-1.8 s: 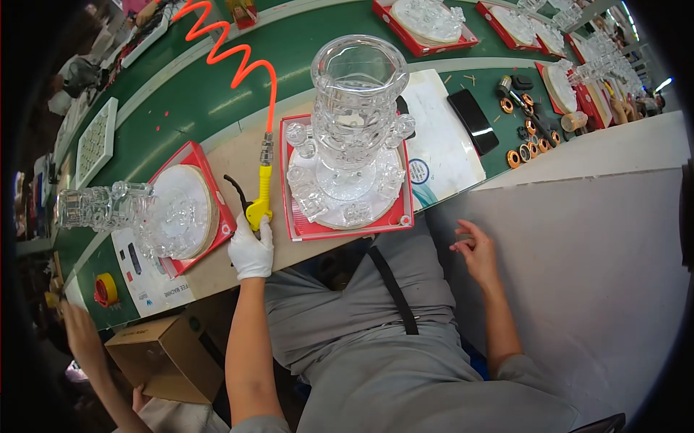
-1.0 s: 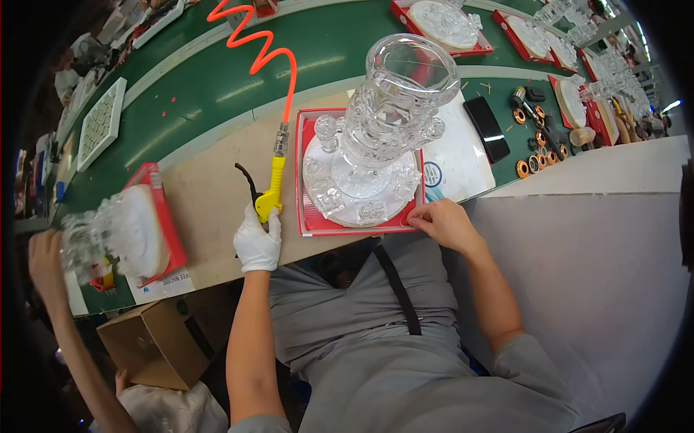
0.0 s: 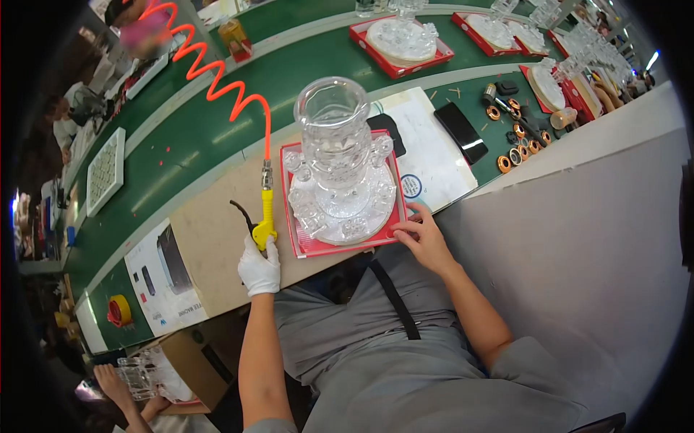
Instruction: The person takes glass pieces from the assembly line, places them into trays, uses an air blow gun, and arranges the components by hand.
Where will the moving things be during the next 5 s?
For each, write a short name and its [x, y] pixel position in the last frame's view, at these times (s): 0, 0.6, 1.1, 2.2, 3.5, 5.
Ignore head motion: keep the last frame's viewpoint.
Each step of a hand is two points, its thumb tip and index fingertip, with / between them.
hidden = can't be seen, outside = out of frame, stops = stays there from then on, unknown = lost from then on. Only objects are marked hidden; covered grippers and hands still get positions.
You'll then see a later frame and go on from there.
yellow air blow gun: [265, 225] [264, 224] [264, 225] [264, 225] [263, 225] [385, 152]
tall glass piece on red tray: [339, 179] [339, 177] [347, 180] [343, 181] [343, 181] [345, 211]
left hand: [270, 240]/[252, 233] [270, 239]/[253, 233] [270, 239]/[253, 235] [270, 239]/[252, 234] [269, 240]/[262, 241] [357, 111]/[327, 121]
right hand: [398, 234]/[397, 224] [391, 153]/[395, 159] [391, 152]/[399, 158] [426, 198]/[420, 209] [441, 268]/[442, 257] [369, 161]/[384, 142]

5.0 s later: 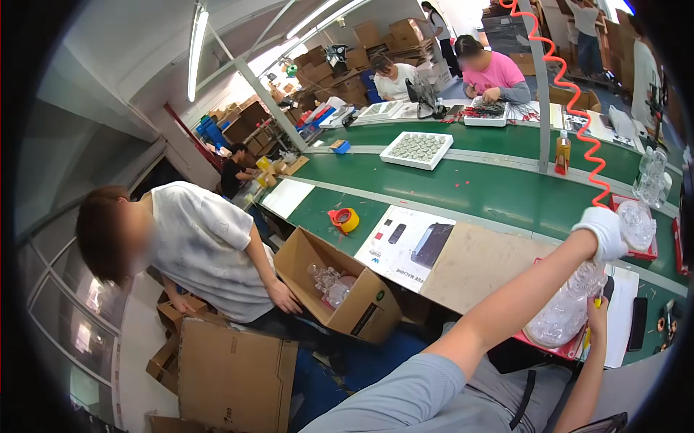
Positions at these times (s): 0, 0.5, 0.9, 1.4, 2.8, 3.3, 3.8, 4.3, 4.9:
yellow air blow gun: [597, 302] [595, 310] [592, 317] [592, 318] [588, 340] [580, 362] [604, 315] [596, 272] [620, 316]
tall glass piece on red tray: [566, 309] [563, 295] [571, 293] [577, 284] [558, 294] [547, 308] [546, 308] [542, 315] [547, 311]
left hand: [621, 247]/[608, 245] [585, 231]/[581, 220] [607, 250]/[598, 220] [605, 249]/[598, 216] [527, 341]/[529, 338] [505, 346]/[509, 342] [505, 307]/[503, 290] [529, 268]/[527, 265] [528, 269]/[524, 258]
right hand: [588, 299]/[601, 297] [580, 281]/[592, 273] [576, 293]/[597, 274] [577, 297]/[595, 274] [608, 314]/[613, 308] [603, 338]/[605, 333] [623, 292]/[625, 287] [615, 250]/[613, 247] [639, 286]/[639, 278]

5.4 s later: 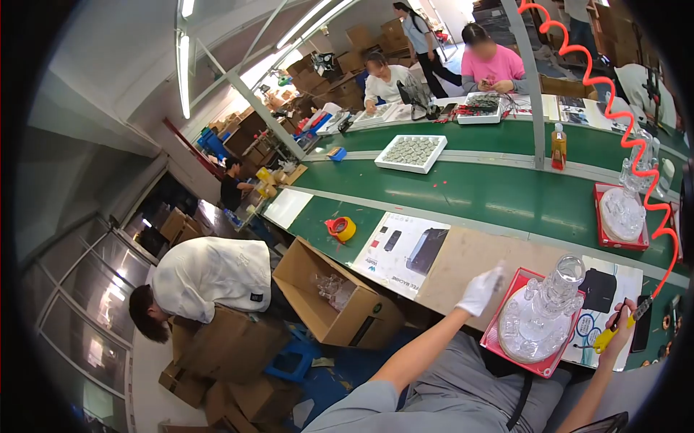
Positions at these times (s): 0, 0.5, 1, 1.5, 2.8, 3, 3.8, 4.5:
yellow air blow gun: [606, 337] [604, 340] [599, 345] [560, 373] [520, 371] [503, 379] [512, 353] [483, 320]
tall glass piece on red tray: [539, 315] [539, 316] [480, 259] [405, 231] stops
left hand: [499, 272]/[502, 280] [503, 360]/[500, 351] [464, 310]/[455, 301] [424, 276]/[425, 272] [484, 289]/[533, 270] [474, 280]/[529, 252] [522, 304]/[520, 319] [492, 276]/[487, 280]
right hand: [626, 308]/[627, 301] [624, 310]/[625, 302] [613, 319]/[614, 312] [561, 349]/[560, 343] [500, 369]/[508, 365] [486, 375]/[492, 365] [502, 364]/[527, 339] [609, 200]/[617, 185]

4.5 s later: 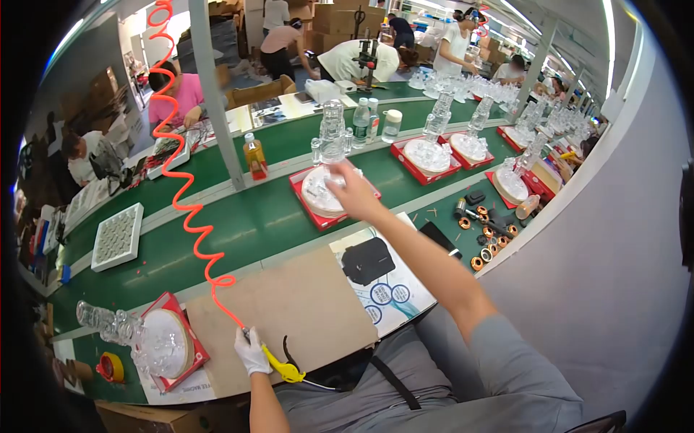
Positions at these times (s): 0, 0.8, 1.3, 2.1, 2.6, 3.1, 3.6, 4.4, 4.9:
tall glass piece on red tray: [331, 181] [331, 180] [366, 272] [356, 318] stops
right hand: [326, 187]/[331, 167] [336, 135]/[345, 111] [350, 201]/[370, 158] [415, 354]/[414, 339] [412, 351]/[410, 343] [412, 345]/[411, 340] [405, 346]/[406, 343] [417, 342]/[416, 342] [417, 340]/[417, 341]

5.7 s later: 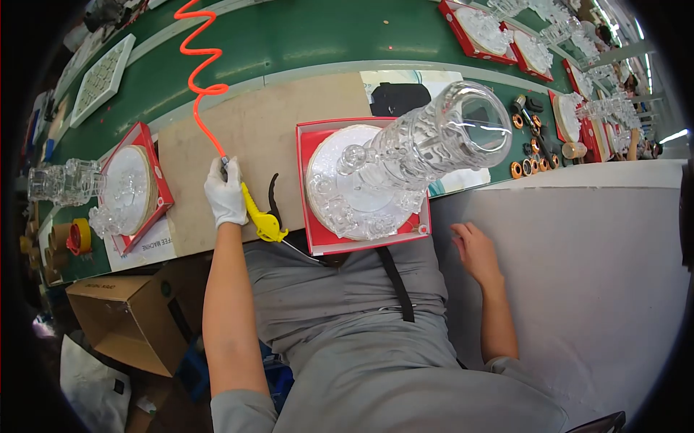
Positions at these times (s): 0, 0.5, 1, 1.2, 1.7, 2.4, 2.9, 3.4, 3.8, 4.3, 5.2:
right hand: [453, 239]/[455, 233] [423, 222]/[425, 223] [421, 220]/[424, 224] [422, 218]/[426, 224] [423, 216]/[426, 224] [419, 221]/[424, 227] [421, 216]/[425, 222] [451, 220]/[454, 228] [457, 240]/[460, 239] [426, 220]/[428, 214] [427, 224]/[439, 225]

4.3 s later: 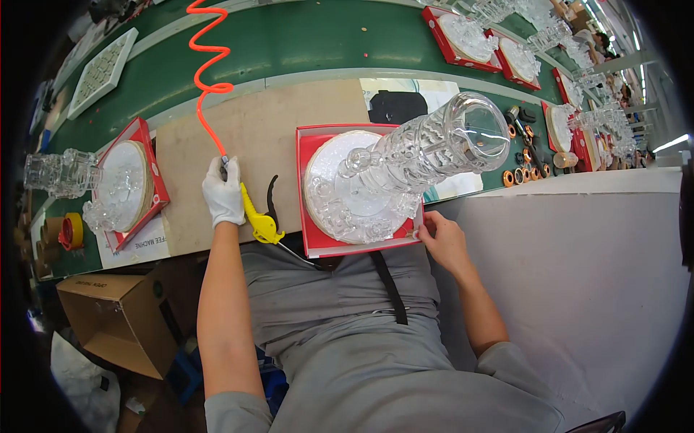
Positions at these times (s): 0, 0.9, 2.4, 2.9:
right hand: [421, 226]/[422, 220] [421, 229]/[433, 231] [449, 238]/[449, 231] [423, 182]/[422, 176]

